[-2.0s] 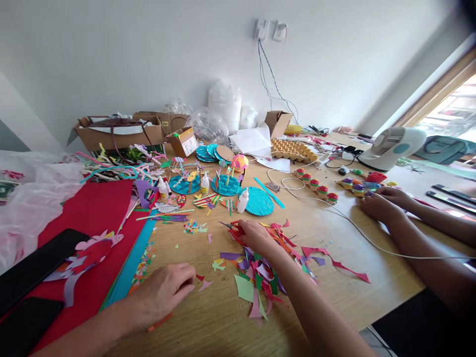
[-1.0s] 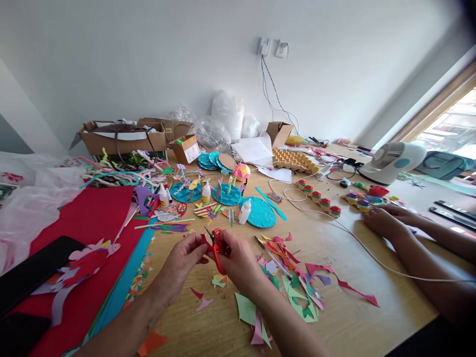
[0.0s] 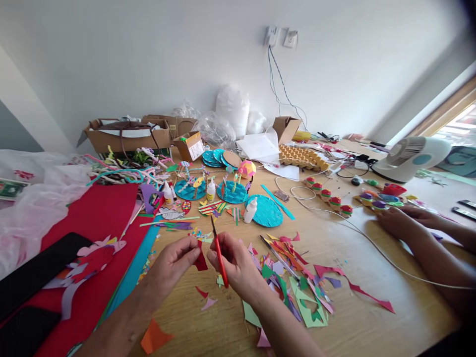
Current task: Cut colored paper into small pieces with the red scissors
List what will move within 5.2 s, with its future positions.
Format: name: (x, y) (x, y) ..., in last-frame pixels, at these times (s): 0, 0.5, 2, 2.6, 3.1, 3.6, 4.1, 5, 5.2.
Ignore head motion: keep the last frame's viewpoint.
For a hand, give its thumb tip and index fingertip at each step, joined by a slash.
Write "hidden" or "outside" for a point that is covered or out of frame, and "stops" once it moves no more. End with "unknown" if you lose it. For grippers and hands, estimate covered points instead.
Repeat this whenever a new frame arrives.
red-handled scissors: (219, 252) (217, 287) (214, 295) (210, 295) (219, 252) (223, 252) (279, 248) (251, 243) (255, 242)
large jagged red paper scrap: (200, 258) (193, 261) (190, 270) (190, 290) stops
left hand: (204, 249)/(204, 263) (195, 250)/(197, 266) (192, 256)/(194, 263) (193, 249)/(189, 256) (200, 255)/(200, 260) (202, 258)/(208, 266) (195, 267)/(204, 264) (198, 305)/(212, 306) (202, 317)/(221, 315)
right hand: (206, 254)/(214, 258) (209, 281)/(215, 296) (206, 288)/(212, 306) (206, 290)/(216, 304) (200, 266)/(209, 257) (204, 264)/(217, 256) (276, 253)/(276, 252) (254, 247)/(250, 243) (259, 246)/(256, 243)

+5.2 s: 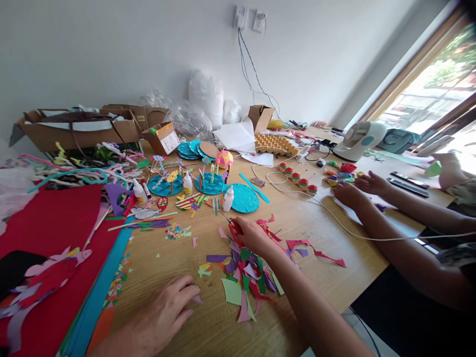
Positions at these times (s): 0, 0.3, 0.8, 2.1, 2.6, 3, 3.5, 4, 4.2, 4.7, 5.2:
red-handled scissors: (234, 229) (248, 224) (225, 237) (220, 261) (203, 281) (201, 280) (201, 280) (202, 281) (202, 282) (204, 282) (217, 264)
small red paper piece: hidden (238, 230) (204, 240) (186, 239) (185, 240) (185, 242) (186, 243) (186, 245) (187, 247) (190, 250) (191, 254)
left hand: (183, 310)/(202, 304) (204, 269)/(210, 267) (204, 241)/(205, 245) (191, 241)/(190, 245) (190, 240)/(189, 245) (190, 242)/(189, 251) (192, 243)/(190, 252) (193, 244)/(192, 253) (192, 247)/(191, 254) (192, 251)/(191, 260) (192, 253)/(191, 260)
right hand: (238, 232)/(235, 230) (239, 232)/(243, 228) (210, 247)/(216, 242) (206, 260)/(213, 265) (199, 272)/(201, 279) (197, 272)/(198, 277) (197, 272)/(203, 281) (198, 272)/(203, 284) (198, 274)/(203, 287) (199, 275)/(207, 288) (200, 272)/(208, 269)

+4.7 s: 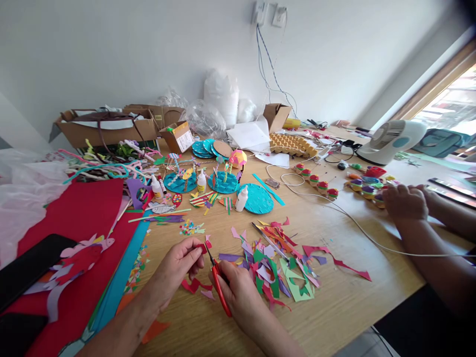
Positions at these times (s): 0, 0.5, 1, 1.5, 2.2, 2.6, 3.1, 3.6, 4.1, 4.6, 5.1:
red-handled scissors: (218, 280) (231, 263) (225, 247) (221, 246) (226, 241) (229, 239) (238, 238) (240, 276) (241, 275) stops
small red paper piece: (205, 247) (205, 250) (210, 252) (214, 251) (221, 249) (221, 247) (223, 240) (221, 228) (229, 234) (231, 234) (233, 237)
left hand: (207, 248)/(205, 257) (207, 249)/(205, 257) (209, 252)/(212, 262) (212, 249)/(217, 255) (221, 250)/(226, 255) (221, 246)/(221, 252) (225, 243)/(222, 247) (224, 229)/(223, 235) (234, 234)/(230, 240) (235, 235)/(232, 240) (237, 238)/(235, 243)
right hand: (213, 272)/(220, 286) (214, 269)/(222, 267) (213, 255)/(218, 251) (218, 250)/(223, 249) (225, 246)/(229, 246) (225, 244)/(229, 243) (222, 241)/(230, 240) (230, 269)/(238, 282) (232, 262)/(240, 279) (232, 260)/(238, 277) (232, 258)/(237, 274)

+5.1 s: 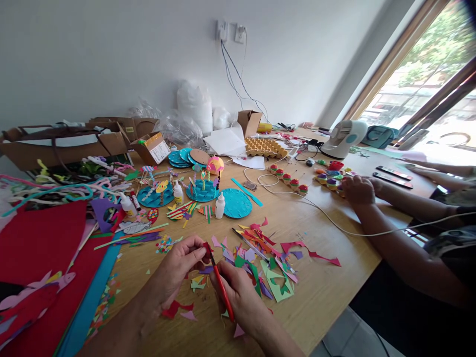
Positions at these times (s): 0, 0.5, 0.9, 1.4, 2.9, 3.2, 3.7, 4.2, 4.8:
red-handled scissors: (220, 283) (223, 279) (223, 271) (214, 285) (203, 294) (200, 293) (199, 292) (201, 262) (187, 257)
small red paper piece: (207, 249) (207, 249) (203, 252) (193, 254) (179, 265) (177, 265) (175, 263) (181, 266) (178, 263)
left hand: (211, 249)/(209, 255) (210, 248)/(208, 253) (207, 251)/(203, 261) (196, 254)/(193, 261) (183, 264)/(183, 263) (183, 260)/(181, 263) (182, 257)/(177, 262) stops
right hand: (210, 271)/(216, 287) (214, 268)/(221, 285) (211, 265)/(218, 279) (206, 280)/(213, 293) (195, 285)/(204, 301) (193, 286)/(203, 299) (194, 288)/(202, 300) (187, 274)/(195, 266) (179, 267)/(182, 261)

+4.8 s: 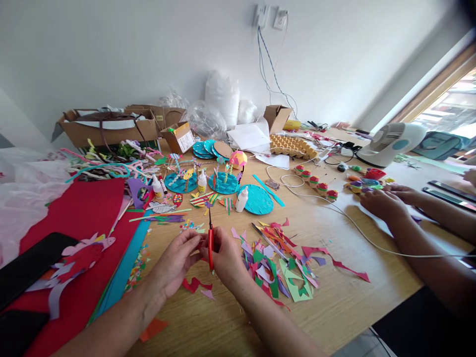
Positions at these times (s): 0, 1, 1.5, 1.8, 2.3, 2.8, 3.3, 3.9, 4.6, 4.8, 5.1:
red-handled scissors: (210, 241) (213, 246) (221, 237) (218, 241) (217, 239) (225, 234) (226, 234) (215, 265) stops
small red paper piece: (203, 245) (201, 252) (204, 240) (205, 240) (204, 241) (208, 240) (207, 236) (200, 228) (200, 230) stops
left hand: (207, 237)/(205, 241) (137, 257)/(147, 260) (197, 245)/(197, 247) (204, 243)/(206, 247) (201, 242)/(205, 245) (205, 239)/(210, 237) (207, 235)/(205, 242) (201, 229)/(199, 235) stops
right hand: (203, 249)/(207, 244) (203, 253)/(207, 250) (201, 243)/(212, 241) (201, 243)/(211, 241) (208, 243)/(210, 240) (210, 239)/(217, 236) (209, 238)/(217, 237) (211, 257)/(216, 266) stops

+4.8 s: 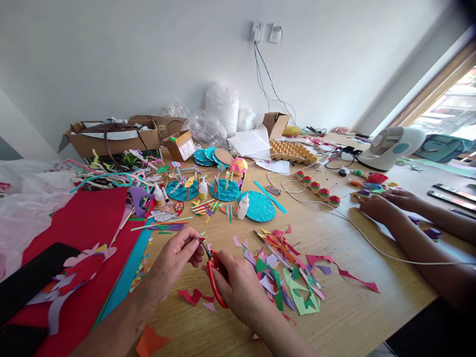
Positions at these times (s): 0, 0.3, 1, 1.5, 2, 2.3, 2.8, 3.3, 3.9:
red-handled scissors: (213, 275) (214, 276) (213, 278) (212, 280) (218, 257) (203, 252) (198, 257) (217, 250) (221, 245)
small red paper piece: (202, 240) (202, 241) (200, 246) (198, 250) (188, 249) hidden hidden hidden (206, 250)
left hand: (203, 240)/(202, 247) (204, 241)/(202, 248) (199, 248)/(203, 247) (203, 245)/(199, 249) (193, 241)/(191, 242) (197, 244)/(195, 245) (197, 248)/(196, 246) (161, 255)/(160, 259) (145, 264)/(146, 270)
right hand: (213, 267)/(215, 274) (214, 269)/(216, 276) (212, 270)/(216, 277) (213, 272)/(216, 279) (207, 264)/(214, 262) (206, 255)/(204, 252) (204, 254)/(200, 258) (210, 250)/(211, 252) (205, 251)/(213, 247)

